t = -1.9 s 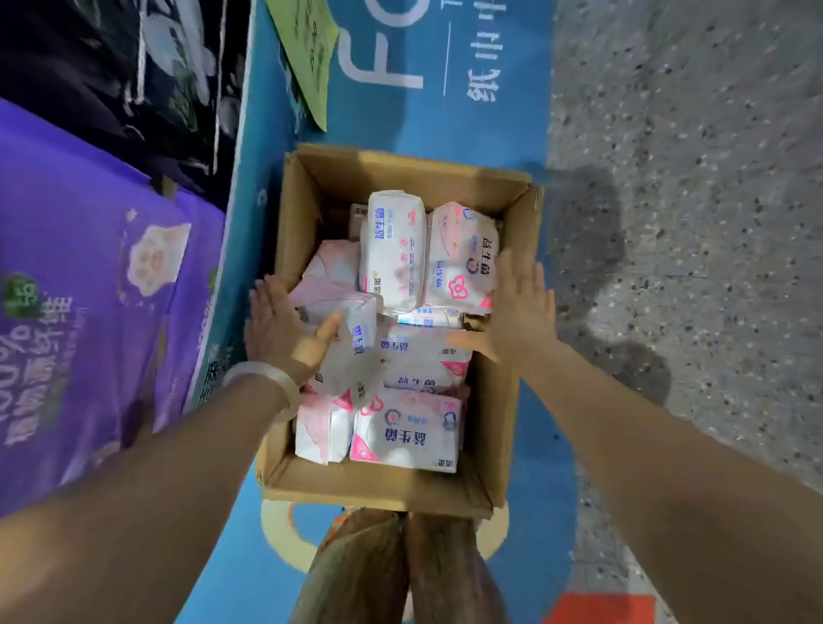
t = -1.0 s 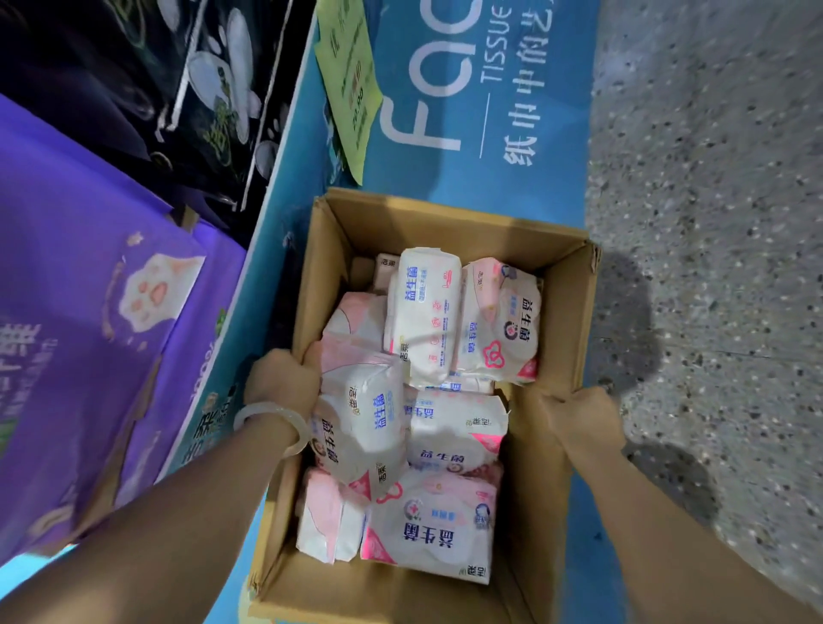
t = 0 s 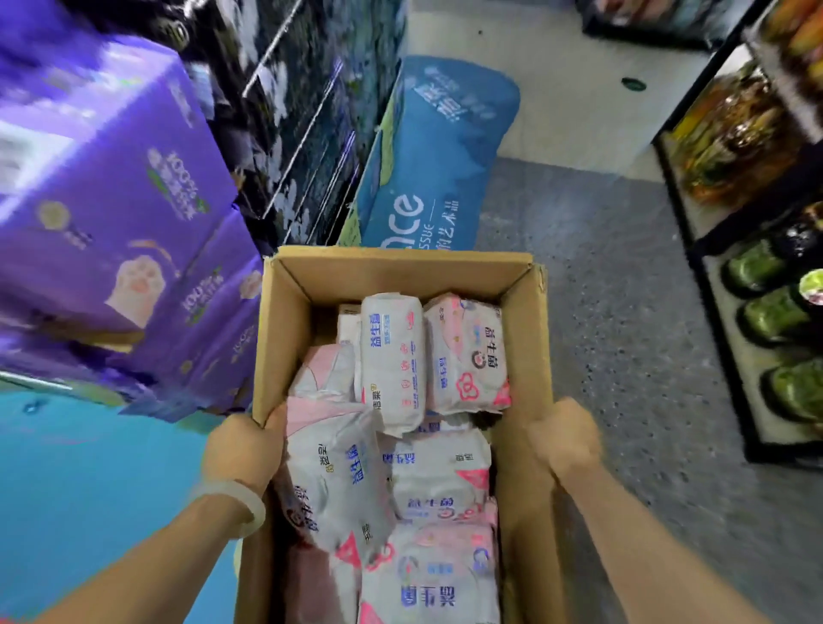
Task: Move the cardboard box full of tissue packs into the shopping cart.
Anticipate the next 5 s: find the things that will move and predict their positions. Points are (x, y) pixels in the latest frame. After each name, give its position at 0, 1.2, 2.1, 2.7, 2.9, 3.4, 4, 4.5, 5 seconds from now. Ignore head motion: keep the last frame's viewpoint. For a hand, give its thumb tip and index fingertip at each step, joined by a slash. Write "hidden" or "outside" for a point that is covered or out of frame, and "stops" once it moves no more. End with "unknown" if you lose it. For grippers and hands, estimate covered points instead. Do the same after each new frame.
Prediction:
open cardboard box: (405, 457) outside outside outside outside outside outside outside outside
white and pink tissue pack: (337, 479) outside outside outside outside outside outside outside outside
white and pink tissue pack: (392, 360) outside hidden outside outside outside outside outside outside
white and pink tissue pack: (431, 576) outside outside outside outside outside outside outside outside
right hand: (533, 415)/(547, 419) outside outside outside outside outside outside outside outside

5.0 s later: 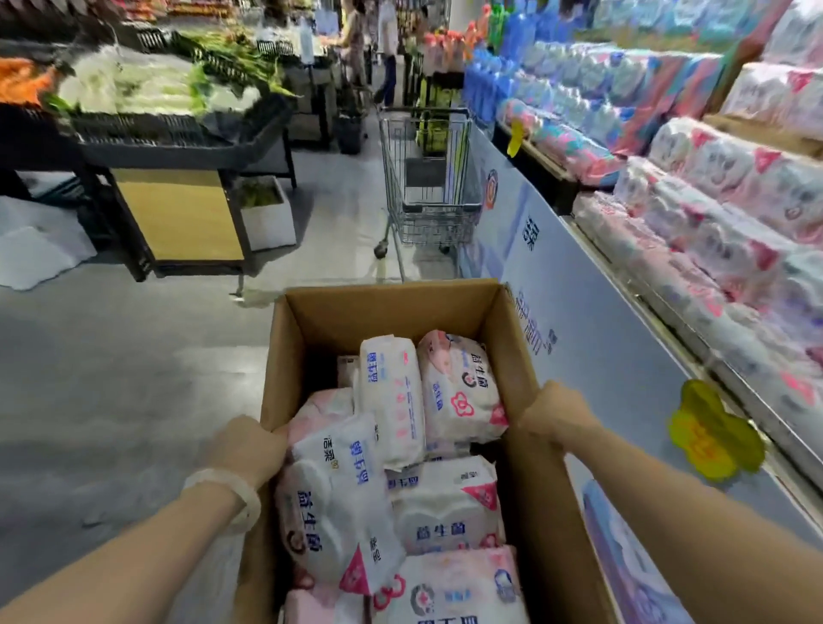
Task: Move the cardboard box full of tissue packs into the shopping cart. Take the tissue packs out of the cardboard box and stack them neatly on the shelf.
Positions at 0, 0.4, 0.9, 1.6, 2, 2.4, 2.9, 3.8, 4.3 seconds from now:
open cardboard box: (405, 470) (406, 276) (430, 169) (437, 142) (434, 170) (433, 193) (434, 205) stops
white and pink tissue pack: (339, 504) (366, 268) (403, 155) (418, 128) (418, 156) (418, 178) (418, 186) stops
white and pink tissue pack: (391, 400) (397, 215) (422, 120) (432, 102) (429, 133) (428, 156) (429, 166) stops
white and pink tissue pack: (447, 592) (421, 285) (441, 163) (446, 133) (444, 159) (442, 182) (441, 190) (440, 197) (440, 197)
left hand: (299, 418)/(275, 456) (340, 236)/(334, 245) (382, 135)/(379, 142) (407, 108)/(397, 114) (405, 144)/(404, 144) (402, 168)/(404, 166) (416, 170)/(408, 176) (413, 187)/(416, 184) (416, 187)/(418, 188)
right hand: (535, 420)/(540, 420) (477, 242)/(481, 234) (474, 132)/(477, 127) (470, 111)/(474, 112) (462, 148)/(466, 149) (462, 172)/(466, 176) (451, 178)/(453, 179) (417, 194)/(420, 197) (415, 197)/(424, 195)

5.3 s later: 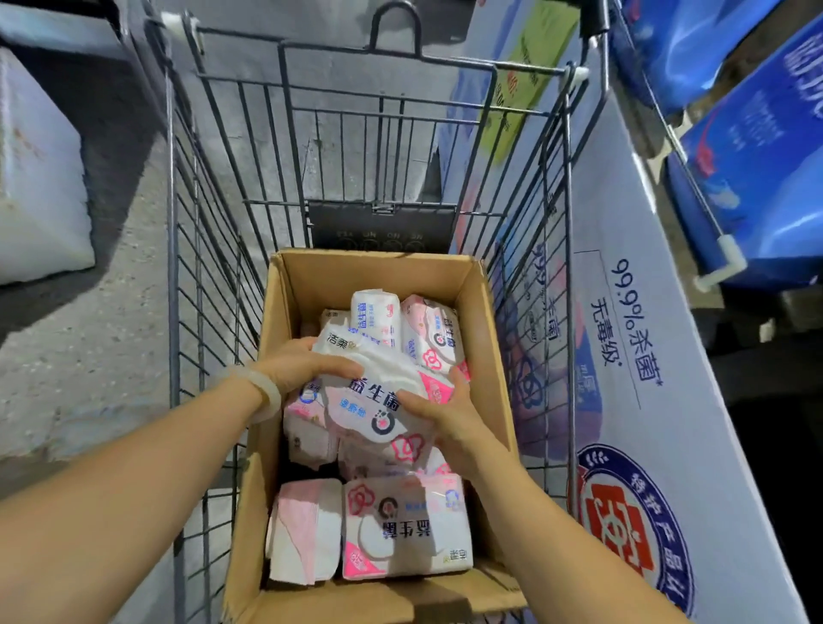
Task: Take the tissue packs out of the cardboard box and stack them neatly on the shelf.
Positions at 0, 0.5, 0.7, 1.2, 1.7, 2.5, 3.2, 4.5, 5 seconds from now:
white and pink tissue pack: (383, 392) (496, 481) outside hidden hidden hidden hidden hidden hidden
left hand: (373, 386)/(368, 358) (508, 447)/(492, 408) outside unknown
right hand: (389, 402)/(432, 366) (537, 522)/(532, 439) outside unknown

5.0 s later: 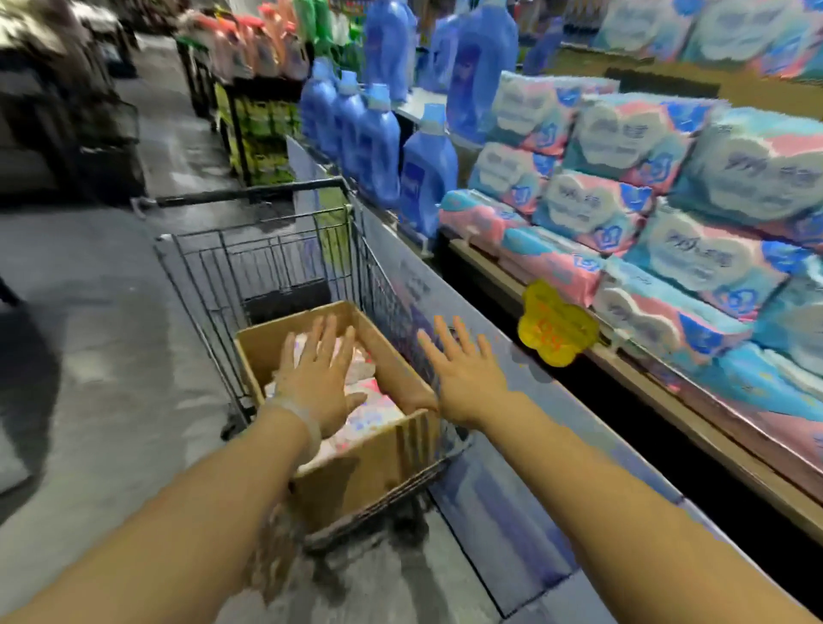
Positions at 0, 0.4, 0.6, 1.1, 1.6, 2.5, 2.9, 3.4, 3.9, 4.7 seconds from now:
white and pink tissue pack: hidden (311, 363) (311, 363) (311, 363) (320, 357) (342, 337) (410, 353) outside hidden hidden
left hand: (369, 383)/(350, 320) (277, 366)/(258, 321) (281, 358)/(267, 322) (280, 359)/(288, 333) (313, 349)/(313, 339) (331, 341)/(343, 332) (393, 357)/(404, 336) outside unknown
right hand: (408, 391)/(420, 323) (325, 365)/(339, 320) (319, 360)/(335, 323) (293, 387)/(330, 359) (316, 369)/(338, 360) (340, 342)/(355, 336) (403, 369)/(427, 361) outside unknown

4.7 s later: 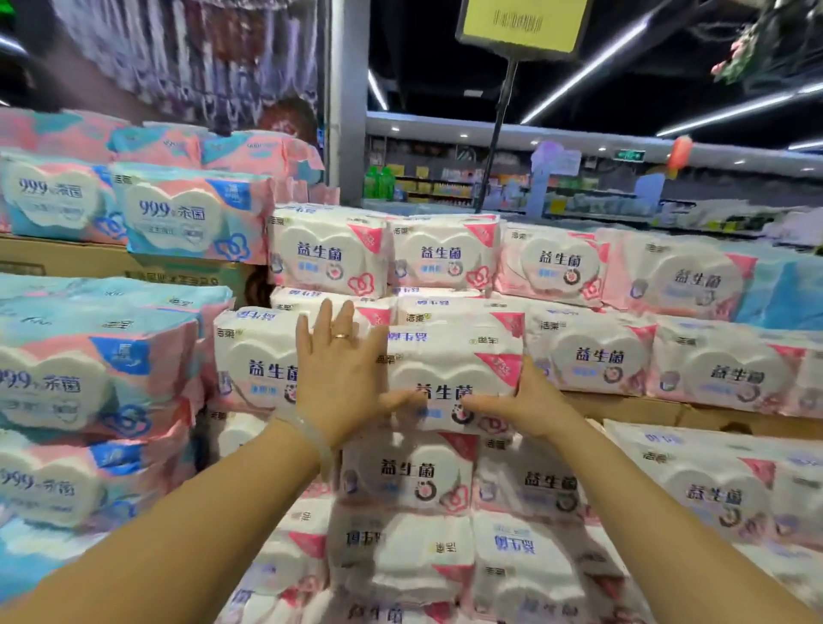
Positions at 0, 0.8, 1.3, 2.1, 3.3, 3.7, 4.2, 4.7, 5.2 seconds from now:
white and pink tissue pack: (450, 380) (415, 379) stops
left hand: (428, 390)/(391, 310) (389, 410)/(358, 311) (260, 537)/(241, 405) unknown
right hand: (453, 401)/(481, 346) (427, 405)/(445, 325) (266, 498)/(253, 379) unknown

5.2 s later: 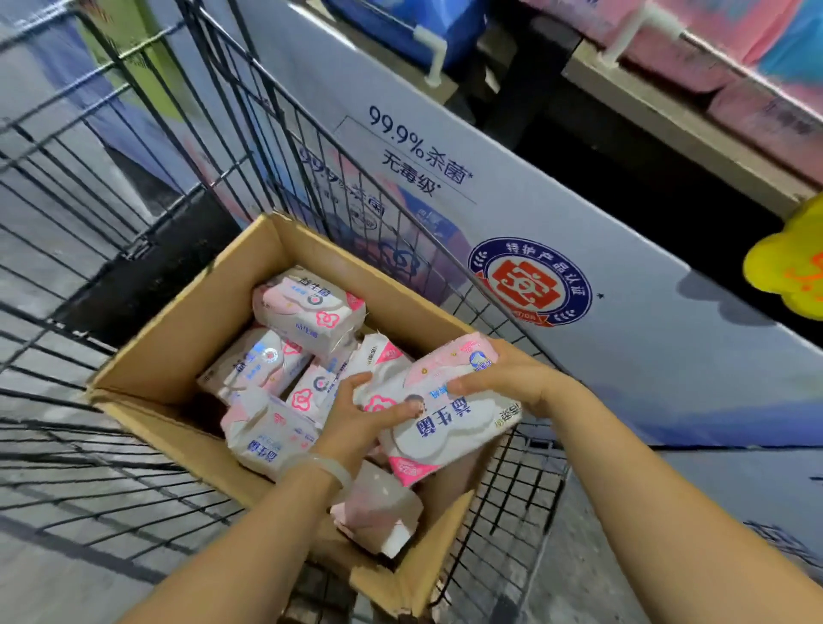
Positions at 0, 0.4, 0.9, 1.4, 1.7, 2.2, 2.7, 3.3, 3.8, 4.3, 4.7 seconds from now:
white and pink tissue pack: (440, 405) (619, 415) outside hidden hidden hidden outside hidden hidden outside outside
left hand: (424, 412)/(383, 376) (621, 441)/(540, 339) unknown
right hand: (446, 400)/(445, 369) (673, 433)/(635, 384) unknown

